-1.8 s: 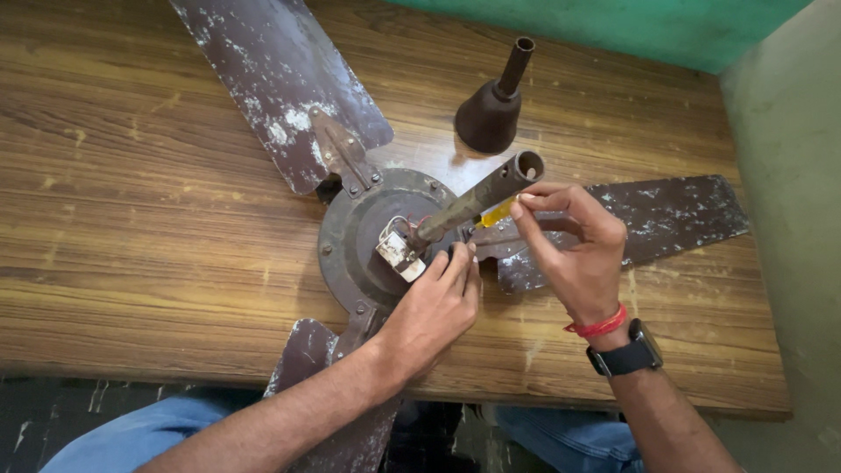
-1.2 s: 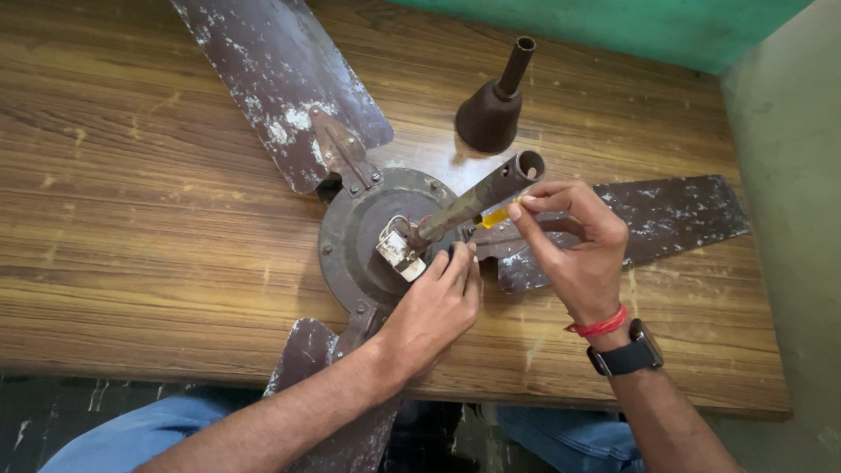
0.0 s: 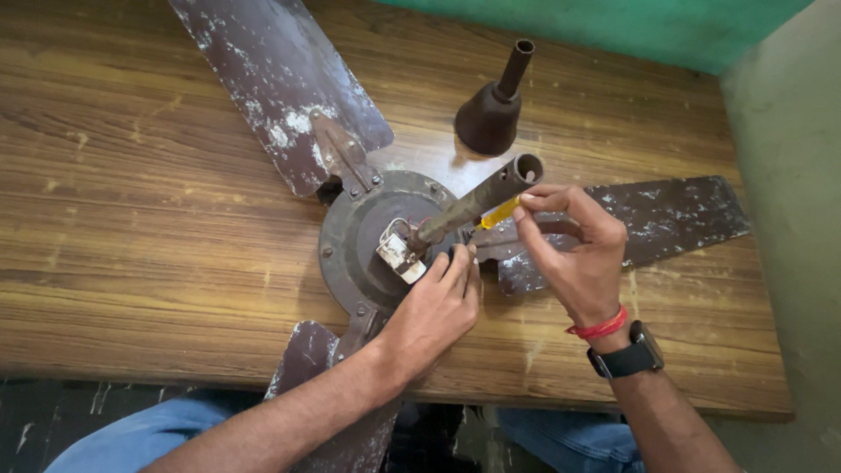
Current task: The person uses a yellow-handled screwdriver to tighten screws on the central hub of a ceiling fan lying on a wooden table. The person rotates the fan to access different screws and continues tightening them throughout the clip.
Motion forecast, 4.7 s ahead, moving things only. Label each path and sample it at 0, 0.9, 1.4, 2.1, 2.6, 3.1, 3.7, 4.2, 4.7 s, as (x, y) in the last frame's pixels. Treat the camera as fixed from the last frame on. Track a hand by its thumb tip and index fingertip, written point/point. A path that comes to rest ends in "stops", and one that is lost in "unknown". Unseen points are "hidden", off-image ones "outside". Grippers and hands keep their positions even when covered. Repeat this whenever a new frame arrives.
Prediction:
left hand: (454, 300)/(469, 250) (453, 300)/(468, 251) (455, 299)/(470, 247) (442, 312)/(464, 253) stops
right hand: (520, 210)/(527, 205) (521, 209)/(529, 205) (516, 212)/(529, 204) (517, 208)/(528, 205) (512, 209)/(526, 210) (515, 209)/(524, 204) (508, 215)/(522, 203) (504, 215)/(524, 195) (502, 220)/(500, 194)

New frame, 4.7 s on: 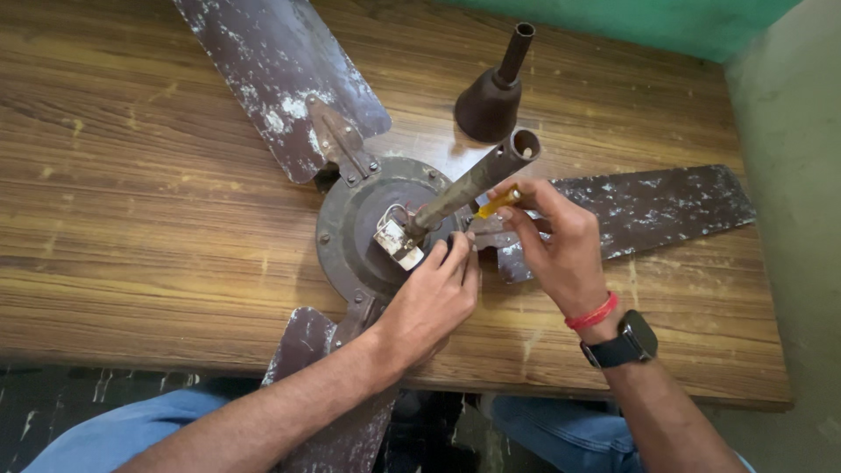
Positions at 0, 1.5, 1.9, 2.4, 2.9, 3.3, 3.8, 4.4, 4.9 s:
yellow-handled screwdriver: (491, 206) (512, 203) (528, 210) (547, 206) (500, 246) (434, 284) (436, 284) (455, 297) (453, 312)
brown three-blade ceiling fan: (397, 235) (402, 239) (406, 254) (406, 254) (408, 239) (405, 234) stops
left hand: (439, 304)/(464, 245) (442, 310)/(473, 242) (485, 320)/(479, 290) (406, 222)/(381, 178) (376, 241)/(322, 211) (385, 284)/(378, 239) (382, 290)/(392, 255) (384, 281)/(373, 252) (390, 272)/(390, 247)
right hand: (501, 211)/(499, 185) (527, 196)/(537, 161) (557, 195)/(571, 151) (583, 198)/(576, 174) (521, 243)/(536, 196) (443, 288)/(450, 258) (442, 286)/(448, 251) (463, 280)/(465, 249) (456, 289)/(455, 268)

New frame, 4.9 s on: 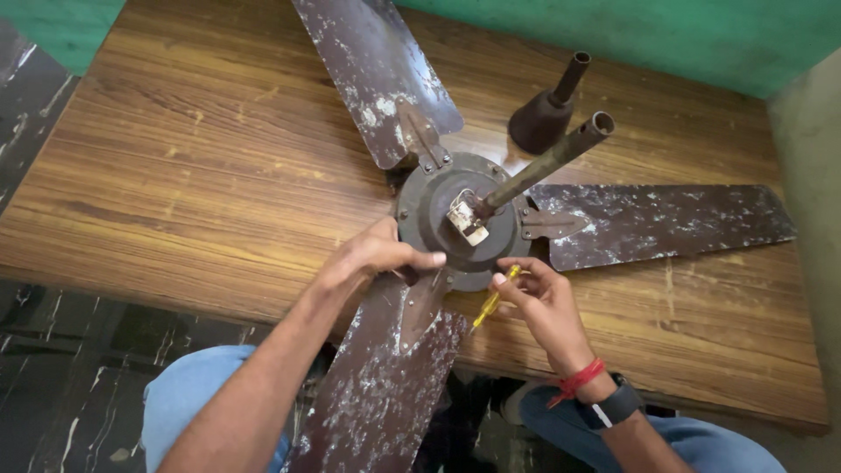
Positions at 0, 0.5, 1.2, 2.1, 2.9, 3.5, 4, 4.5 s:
yellow-handled screwdriver: (491, 301) (500, 291) (509, 283) (495, 292) (479, 270) stops
left hand: (440, 260)/(438, 241) (435, 226)/(430, 226) (432, 213)/(432, 222) (441, 279)/(407, 206) (437, 280)/(423, 206) (436, 280)/(428, 212) (438, 280)/(430, 213) (433, 283)/(437, 231)
right hand: (496, 280)/(496, 264) (513, 270)/(511, 254) (522, 266)/(520, 247) (501, 277)/(501, 260) (489, 269)/(503, 240) (479, 270)/(494, 243) (478, 271)/(495, 244) (474, 275)/(486, 245)

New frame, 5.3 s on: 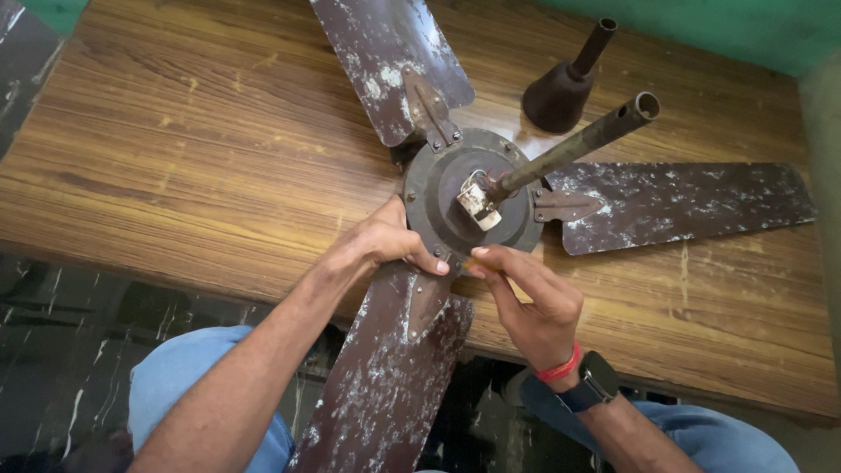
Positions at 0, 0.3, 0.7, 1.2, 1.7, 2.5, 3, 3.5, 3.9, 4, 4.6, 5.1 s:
right hand: (483, 268)/(484, 248) (482, 269)/(482, 243) (493, 262)/(504, 231) (497, 262)/(508, 237) (499, 263)/(507, 240) (496, 259)/(508, 239) (491, 265)/(504, 237) (491, 266)/(504, 237) (495, 263)/(509, 232) (489, 266)/(502, 237) (486, 264)/(499, 232) (490, 261)/(505, 230)

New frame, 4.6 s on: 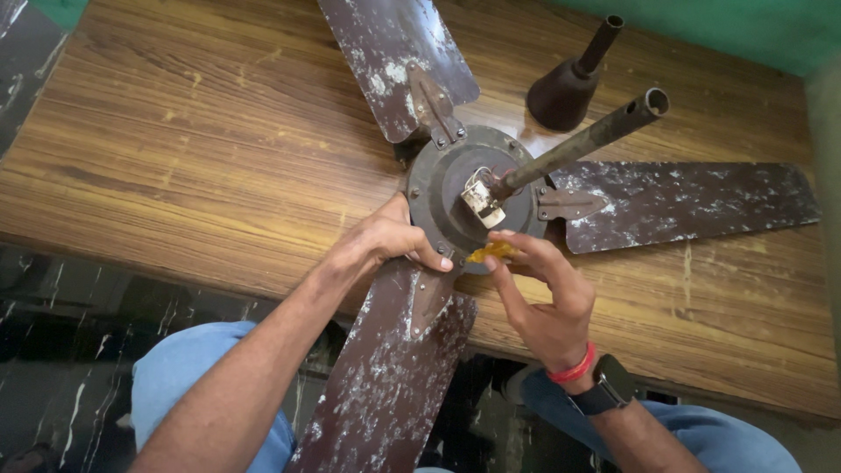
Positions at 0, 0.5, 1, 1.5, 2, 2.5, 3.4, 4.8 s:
right hand: (490, 262)/(504, 229) (494, 258)/(509, 227) (492, 260)/(505, 228) (491, 259)/(505, 230) (496, 259)/(511, 229) (504, 261)/(516, 233) (505, 264)/(516, 240) (506, 267)/(515, 246)

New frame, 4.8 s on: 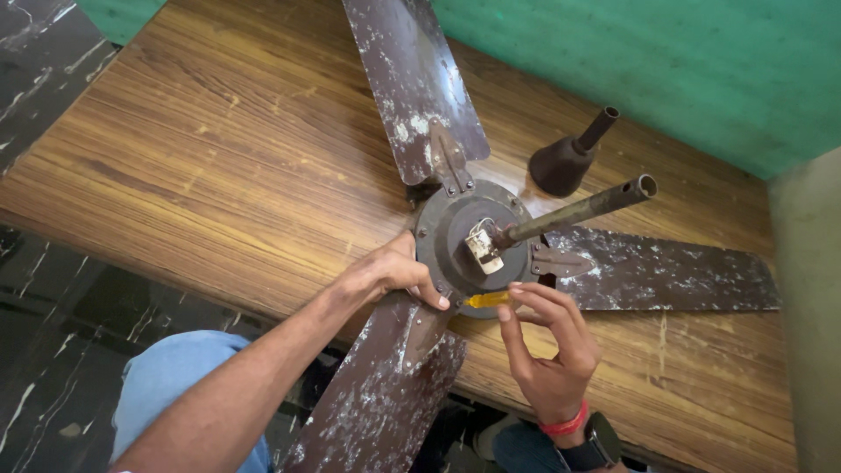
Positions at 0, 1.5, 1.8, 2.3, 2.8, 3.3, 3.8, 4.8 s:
yellow-handled screwdriver: (485, 301) (485, 301) (485, 300) (485, 300) (486, 300) (487, 301) (488, 300) (593, 249)
right hand: (505, 308)/(516, 289) (504, 306)/(514, 291) (502, 309)/(515, 292) (503, 306)/(514, 290) (503, 306)/(513, 291) (506, 305)/(518, 290) (509, 304)/(517, 289) (615, 257)/(643, 234)

